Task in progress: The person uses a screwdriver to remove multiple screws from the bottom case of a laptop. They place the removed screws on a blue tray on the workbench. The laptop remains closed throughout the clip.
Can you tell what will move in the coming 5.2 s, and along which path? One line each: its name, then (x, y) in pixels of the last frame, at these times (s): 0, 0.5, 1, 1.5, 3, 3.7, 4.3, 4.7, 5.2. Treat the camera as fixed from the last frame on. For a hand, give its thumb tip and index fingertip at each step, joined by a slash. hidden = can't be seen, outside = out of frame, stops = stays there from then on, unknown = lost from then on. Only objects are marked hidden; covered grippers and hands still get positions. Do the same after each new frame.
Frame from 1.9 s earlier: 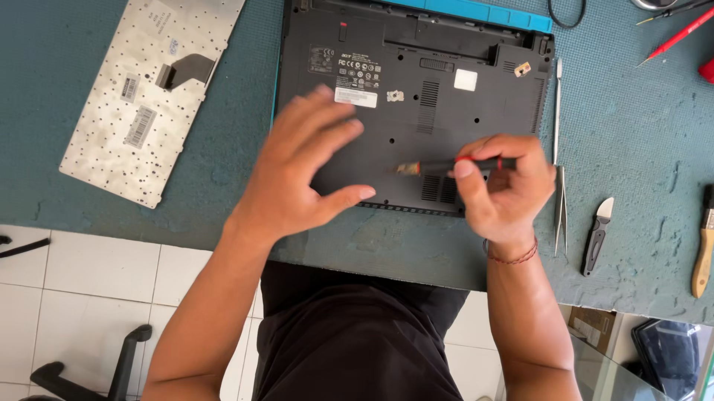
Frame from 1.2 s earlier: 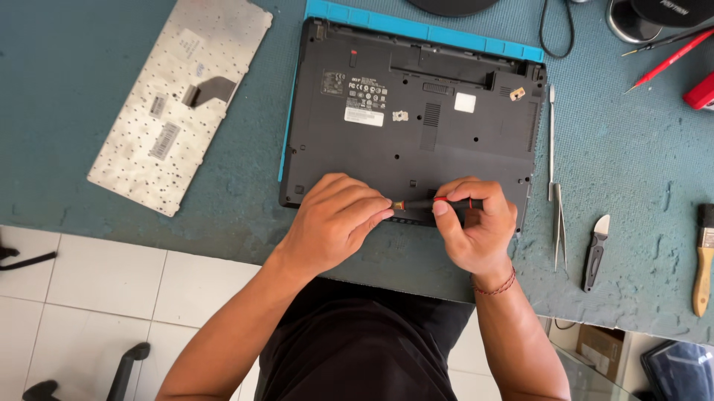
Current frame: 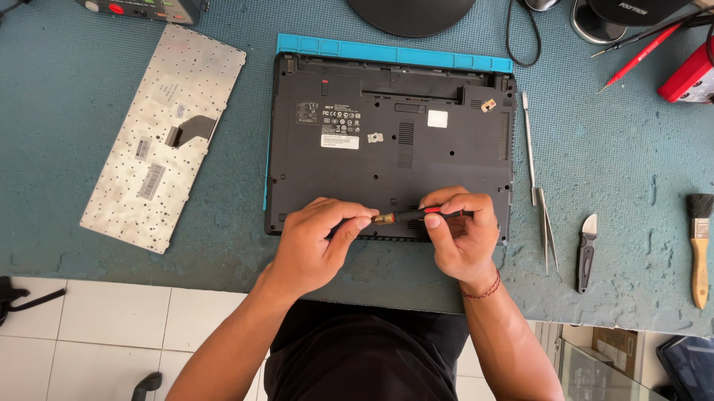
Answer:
black and red screwdriver: (422, 214) (419, 217) (426, 208) (428, 204) (397, 241) (389, 240) (383, 240) (378, 241) (376, 237)
small black screw: (371, 219) hidden hidden hidden hidden hidden hidden hidden (341, 59)
left hand: (366, 218)/(371, 219) (380, 216)/(378, 222) (379, 196)/(381, 201) (349, 45)/(339, 61) (363, 231)/(357, 229) (364, 227)/(361, 225) (361, 229)/(362, 230) stops
right hand: (431, 212)/(446, 213) (416, 218)/(430, 221) (434, 206)/(448, 211) (441, 203)/(453, 202) (401, 227)/(415, 235) (375, 232)/(396, 240) (356, 246)/(385, 235) (370, 248)/(376, 233) (356, 245)/(376, 226)

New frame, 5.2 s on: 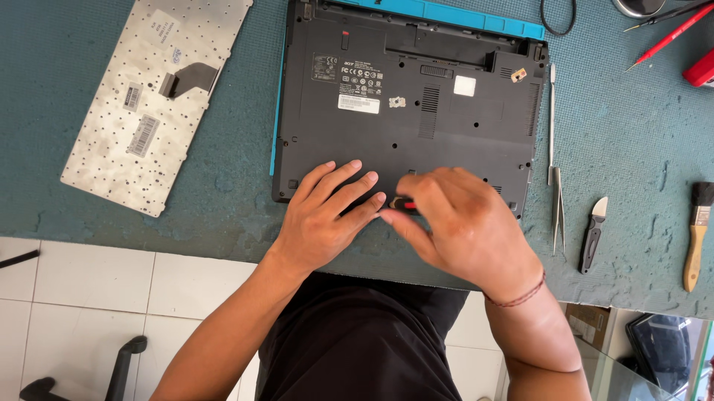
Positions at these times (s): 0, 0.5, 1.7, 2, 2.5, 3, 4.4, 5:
right hand: (383, 214)/(406, 193) (397, 202)/(426, 202) (409, 215)/(406, 203) (420, 210)/(405, 203) (401, 201)/(421, 187) (415, 197)/(417, 197) (402, 205)/(419, 193) (408, 205)/(421, 213)

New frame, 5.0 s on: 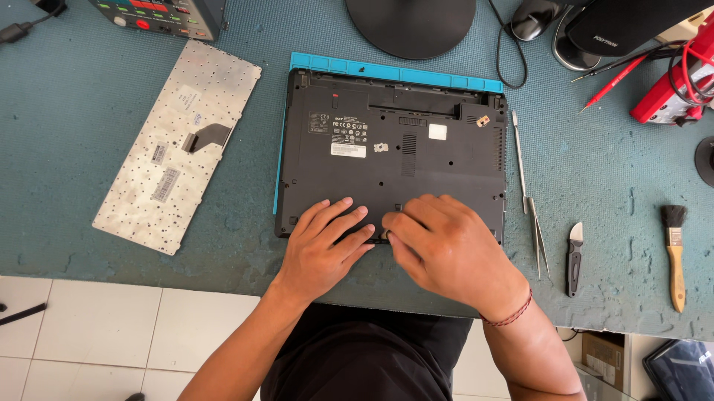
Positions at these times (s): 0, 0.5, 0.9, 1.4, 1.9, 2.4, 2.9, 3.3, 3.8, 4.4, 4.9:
black and red screwdriver: (387, 235) (393, 240) (449, 219) (458, 216) (466, 210) (460, 211) (371, 223) (311, 223) (313, 218) hidden hidden
small black screw: hidden hidden (393, 223) hidden hidden hidden (364, 72) stops
left hand: (377, 232)/(369, 226) (382, 247)/(373, 228) (386, 239)/(384, 223) (391, 208)/(393, 209) (367, 65)/(372, 65) (349, 64)/(355, 60) (298, 234)/(285, 190) (323, 248)/(278, 171) (322, 248)/(276, 172) (308, 236)/(276, 172) (305, 234)/(278, 175)
right hand: (389, 230)/(402, 237) (392, 241)/(394, 239) (459, 216)/(471, 209) (467, 213)/(479, 207) (475, 208)/(490, 209) (474, 205)/(482, 208) (376, 211)/(391, 212) (299, 213)/(310, 216) (305, 208)/(318, 209) (256, 232)/(267, 246) (256, 231)/(275, 243)

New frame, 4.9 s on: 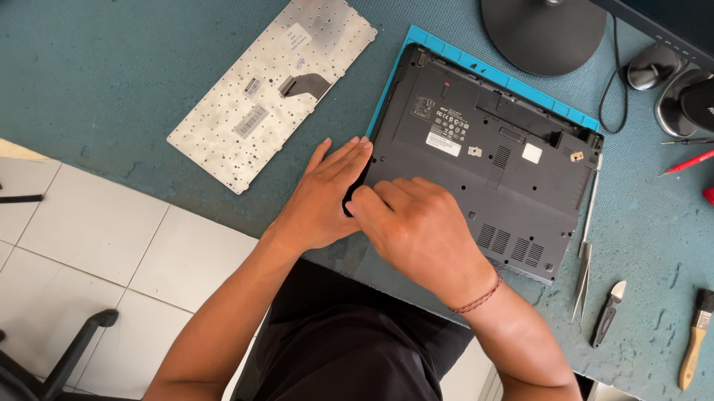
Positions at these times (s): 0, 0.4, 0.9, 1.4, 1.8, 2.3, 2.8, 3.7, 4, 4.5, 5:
right hand: (363, 201)/(376, 218) (377, 205)/(374, 219) (350, 213)/(365, 205) (354, 204)/(382, 211) (351, 198)/(382, 213) (371, 208)/(362, 195) (383, 214)/(374, 211) (367, 206)/(382, 209) (361, 217)/(384, 210) (375, 213)/(368, 210) (361, 217)/(368, 201)

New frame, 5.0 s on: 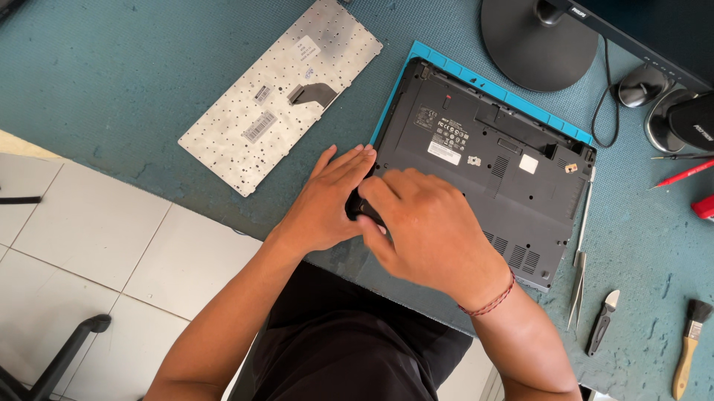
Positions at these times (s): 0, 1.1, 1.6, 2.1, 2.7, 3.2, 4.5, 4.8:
black and red screwdriver: (369, 211) (373, 209) (372, 204) (372, 209) (373, 206) (457, 213) (580, 244) (583, 243)
left hand: (380, 217)/(374, 152) (375, 214)/(374, 154) (385, 223)/(374, 153) (382, 219)/(374, 153) (385, 220)/(374, 155) (387, 236)/(375, 154) (491, 121)/(491, 123) (481, 77)/(483, 79)
right hand: (366, 219)/(373, 204) (366, 218)/(376, 203) (370, 206)/(379, 201) (381, 215)/(376, 208) (366, 206)/(381, 202) (465, 208)/(477, 204) (598, 250)/(597, 257) (595, 251)/(601, 255)

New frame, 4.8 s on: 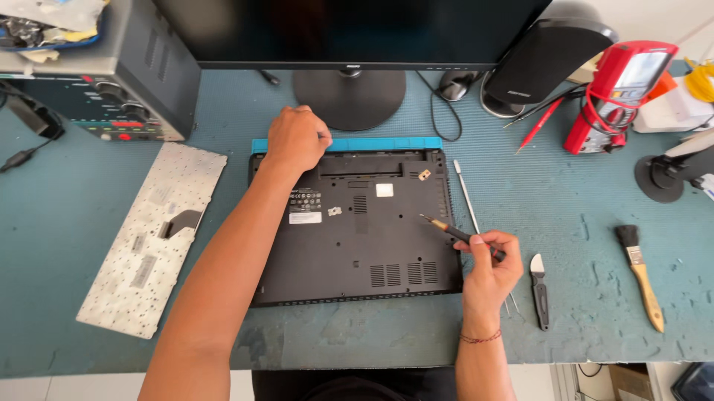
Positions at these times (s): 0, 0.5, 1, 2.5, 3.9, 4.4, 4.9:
black and red screwdriver: (462, 235) (456, 235) (462, 237) (461, 245) (440, 262) (437, 268) (426, 271)
left hand: (324, 139)/(326, 140) (321, 141)/(325, 139) (250, 235)/(244, 206) (246, 264)/(244, 240) (418, 296)/(406, 283) stops
right hand: (475, 237)/(480, 239) (468, 236)/(472, 238) (475, 239)/(481, 241) (477, 244)/(478, 251) (424, 255)/(446, 261) (420, 258)/(445, 268) (427, 271)/(428, 266)

